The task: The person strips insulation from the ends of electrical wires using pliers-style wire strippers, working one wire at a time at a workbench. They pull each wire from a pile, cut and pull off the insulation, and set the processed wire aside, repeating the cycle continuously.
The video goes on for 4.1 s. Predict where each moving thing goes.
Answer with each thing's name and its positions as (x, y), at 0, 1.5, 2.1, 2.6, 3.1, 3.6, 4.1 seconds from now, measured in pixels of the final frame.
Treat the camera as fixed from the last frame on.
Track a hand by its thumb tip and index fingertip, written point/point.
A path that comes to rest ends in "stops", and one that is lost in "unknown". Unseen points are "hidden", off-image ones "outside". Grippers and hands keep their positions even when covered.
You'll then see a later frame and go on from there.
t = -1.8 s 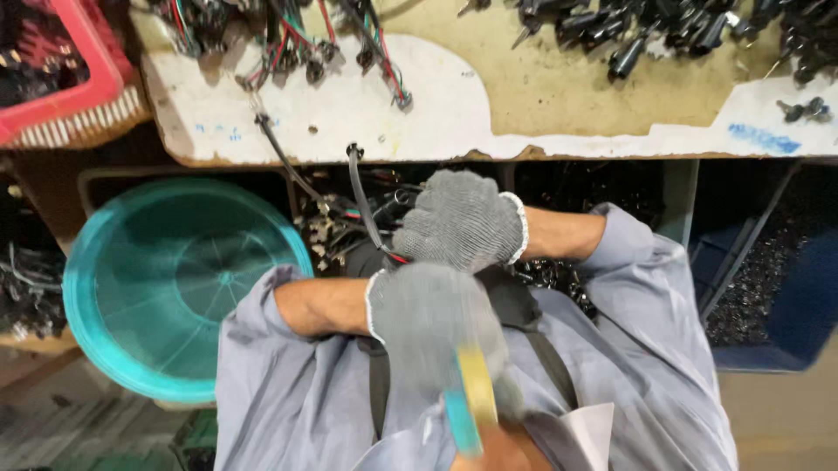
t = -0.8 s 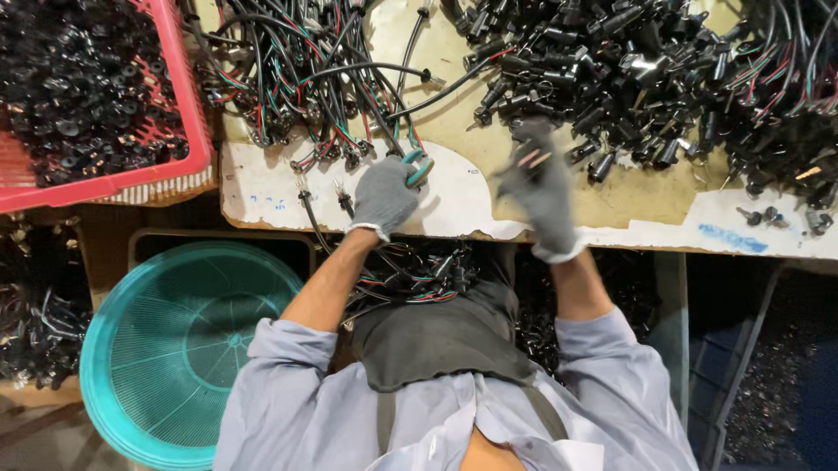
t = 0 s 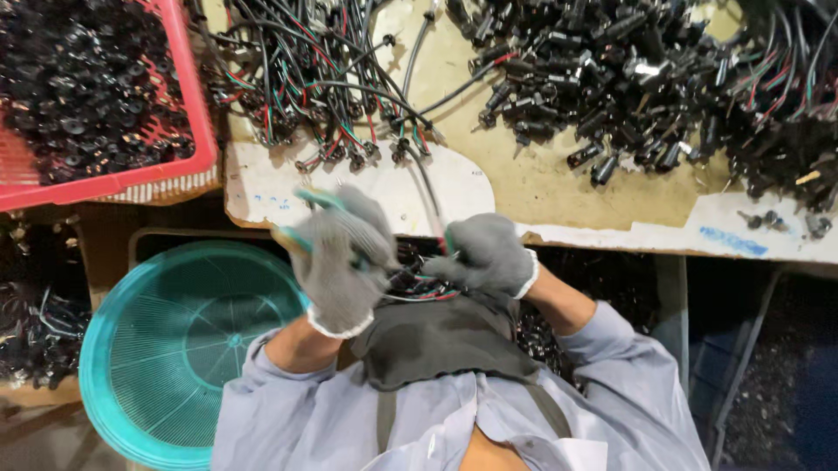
teal and yellow handled pliers: (312, 225) (422, 184) (414, 211) (438, 216) (457, 411) (395, 174) (398, 175)
black cable with colored wires: hidden (406, 115) (426, 153) (445, 175) (377, 251) hidden hidden
black cable with colored wires: hidden hidden hidden hidden hidden (408, 133) (397, 119)
black cylindrical switch housing: hidden (583, 130) (463, 238) (467, 234) hidden hidden hidden
left hand: (399, 238)/(400, 249) (431, 200)/(424, 180) (439, 231)/(443, 195) (440, 231)/(451, 213) (460, 384)/(478, 358) (418, 178)/(413, 160) (416, 194)/(405, 173)
right hand: (431, 270)/(448, 252) (572, 141)/(577, 124) (440, 253)/(461, 225) (441, 251)/(449, 225) (429, 315)/(422, 287) (514, 146)/(521, 119) (558, 93)/(555, 67)

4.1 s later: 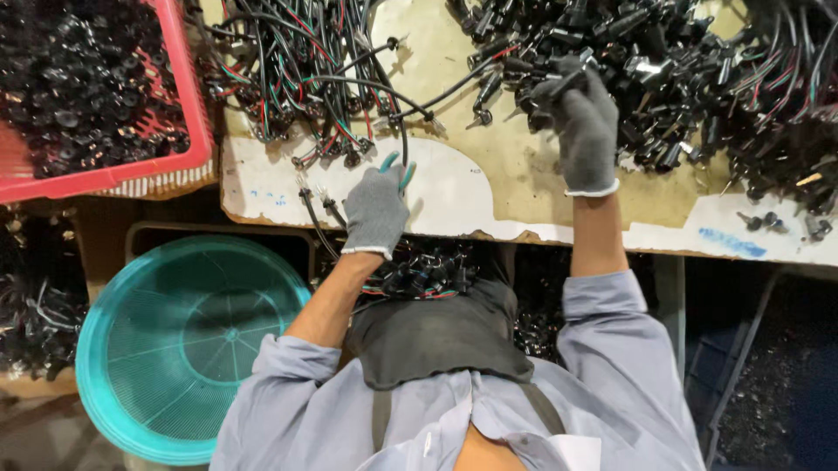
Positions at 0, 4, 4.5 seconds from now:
teal and yellow handled pliers: (397, 171) (421, 188) (396, 193)
black cable with colored wires: hidden (443, 160) (431, 148)
black cylindrical switch housing: hidden (522, 163) (513, 180)
left hand: (415, 191)/(404, 170) (432, 204)/(421, 190) (413, 212)/(410, 201)
right hand: (559, 91)/(556, 65) (514, 158)/(501, 151) unknown

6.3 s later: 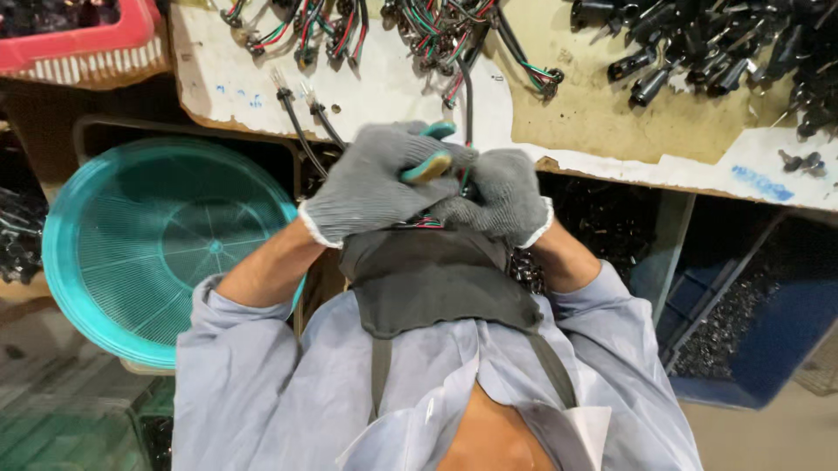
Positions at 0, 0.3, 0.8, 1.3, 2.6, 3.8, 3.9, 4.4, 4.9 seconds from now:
teal and yellow handled pliers: (429, 152) (384, 192) (477, 326) (320, 11) (375, 98) (241, 161) (314, 214) (472, 108) (452, 123)
black cable with colored wires: (469, 111) (430, 116) (429, 130) (478, 116) hidden hidden hidden hidden hidden
black cable with colored wires: hidden hidden hidden hidden (406, 53) (500, 129) (474, 149) hidden hidden
black cylindrical switch housing: hidden hidden hidden hidden (651, 82) (464, 194) hidden hidden hidden
left hand: (451, 181)/(464, 147) (422, 219)/(441, 219) (462, 334)/(456, 307) (387, 25)/(378, 25) (394, 110)/(384, 102) (352, 186)/(349, 144) (405, 243)/(403, 200) (483, 102)/(460, 79) (456, 121)/(439, 102)
right hand: (435, 219)/(446, 173) (425, 229)/(430, 196) (422, 221)/(455, 202) (474, 223)/(464, 215) (628, 82)/(659, 87) (434, 212)/(457, 187) (429, 220)/(436, 199) (425, 236)/(433, 204) (609, 44)/(636, 21)

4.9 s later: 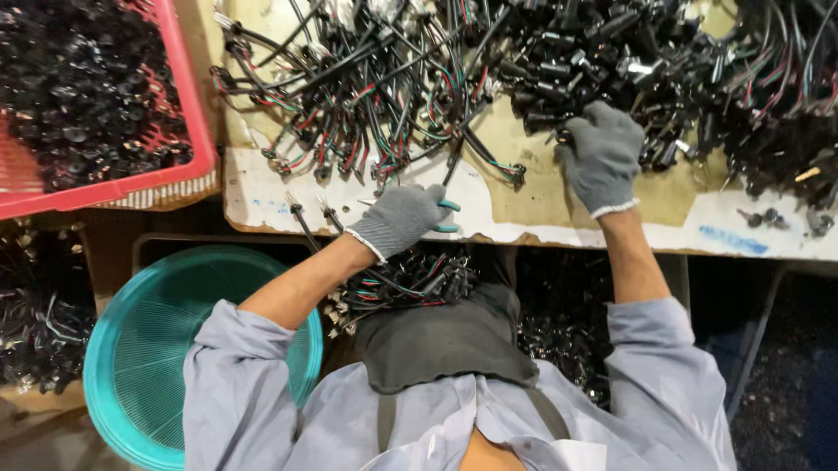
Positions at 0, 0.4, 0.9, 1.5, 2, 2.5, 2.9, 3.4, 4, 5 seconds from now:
teal and yellow handled pliers: (445, 216) (456, 208) (429, 174) (354, 209) (415, 140) (375, 212) (375, 212) (342, 201) (391, 232) (320, 192)
black cable with colored wires: (460, 141) (453, 144) (448, 134) (439, 153) (439, 153) (439, 153) (439, 153) (439, 153) (439, 153) (448, 157)
black cable with colored wires: hidden hidden hidden hidden hidden (378, 157) (373, 151) (375, 153) (418, 193) hidden
black cylindrical switch housing: (571, 131) (555, 192) (494, 229) (527, 221) (457, 160) (527, 109) (513, 207) (473, 245) (455, 259) hidden
left hand: (447, 214)/(433, 201) (456, 218)/(446, 207) (449, 207)/(457, 185) (376, 209)/(372, 192) (414, 159)/(403, 150) (391, 216)/(386, 202) (383, 220)/(379, 195) (379, 211)/(373, 189) (404, 252)/(409, 240) (382, 201)/(378, 187)
right hand: (559, 145)/(573, 128) (528, 181)/(545, 179) (466, 228)/(485, 213) (500, 220)/(518, 221) (450, 155)/(463, 147) (508, 90)/(520, 94) (487, 205)/(503, 203) (444, 247)/(464, 238) (425, 283)/(441, 256) (486, 210)/(498, 186)

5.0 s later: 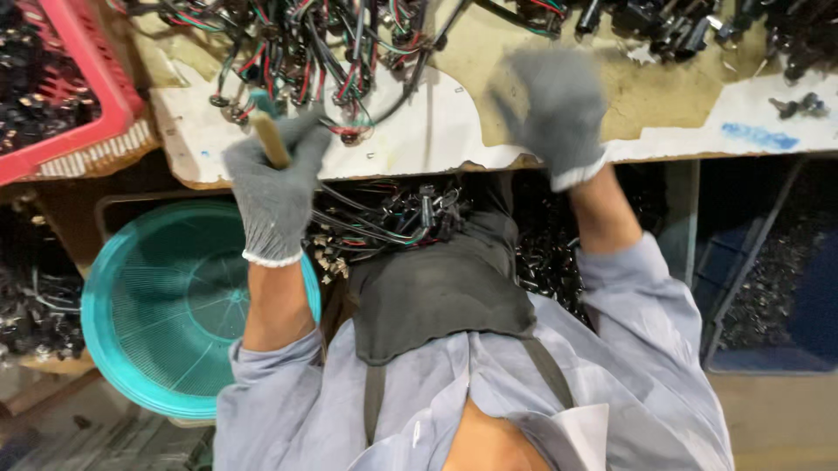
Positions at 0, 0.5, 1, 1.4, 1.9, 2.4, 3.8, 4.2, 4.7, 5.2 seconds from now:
teal and yellow handled pliers: (267, 131) (370, 127) (411, 102) (410, 158) (407, 184) (450, 359) (402, 111) (342, 138) (385, 153) (387, 148)
black cable with colored wires: (419, 65) (449, 59) (458, 51) (506, 110) (463, 121) (383, 181) hidden hidden hidden hidden
black cable with colored wires: hidden hidden hidden hidden hidden hidden (407, 59) (390, 89) (403, 96) (405, 94)
black cylindrical switch housing: hidden hidden (490, 152) (458, 191) (453, 199) hidden hidden hidden hidden hidden
black cylindrical switch housing: hidden hidden hidden hidden hidden hidden hidden (445, 158) (442, 183) (441, 175)
left hand: (344, 132)/(339, 115) (389, 138)/(383, 125) (407, 104)/(402, 95) (435, 186)/(441, 142) (429, 194)/(430, 160) (470, 314)/(477, 289) (420, 130)/(419, 102) (392, 163)/(388, 125) (416, 182)/(417, 147) (425, 177)/(426, 142)

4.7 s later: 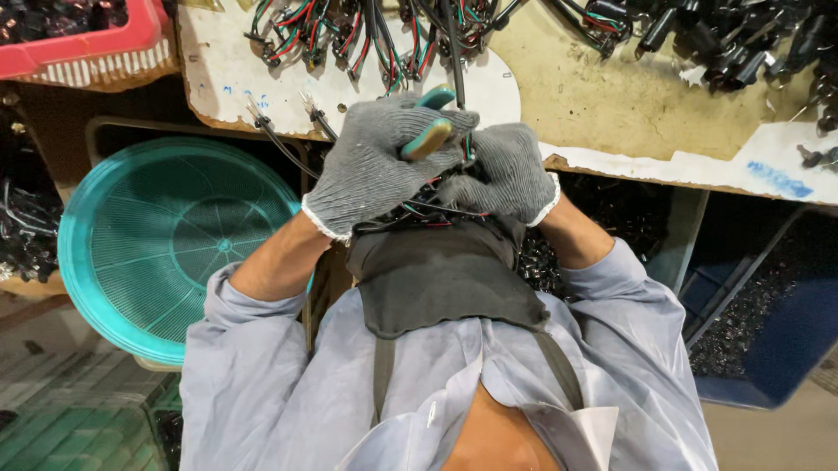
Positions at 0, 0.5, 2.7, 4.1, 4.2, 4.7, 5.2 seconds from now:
teal and yellow handled pliers: (429, 124) (428, 120) hidden (429, 62) (409, 60) (430, 131) (408, 257)
black cable with colored wires: (457, 68) (458, 67) (404, 197) hidden hidden hidden hidden
black cable with colored wires: hidden hidden hidden (443, 15) (445, 22) (486, 89) (450, 125)
black cylindrical switch housing: hidden hidden hidden hidden (595, 16) (477, 173) hidden
right hand: (443, 198)/(450, 142) (449, 196)/(443, 135) (482, 198)/(466, 176) outside (594, 11)/(575, 6) (451, 218)/(458, 151) (435, 231)/(448, 209)

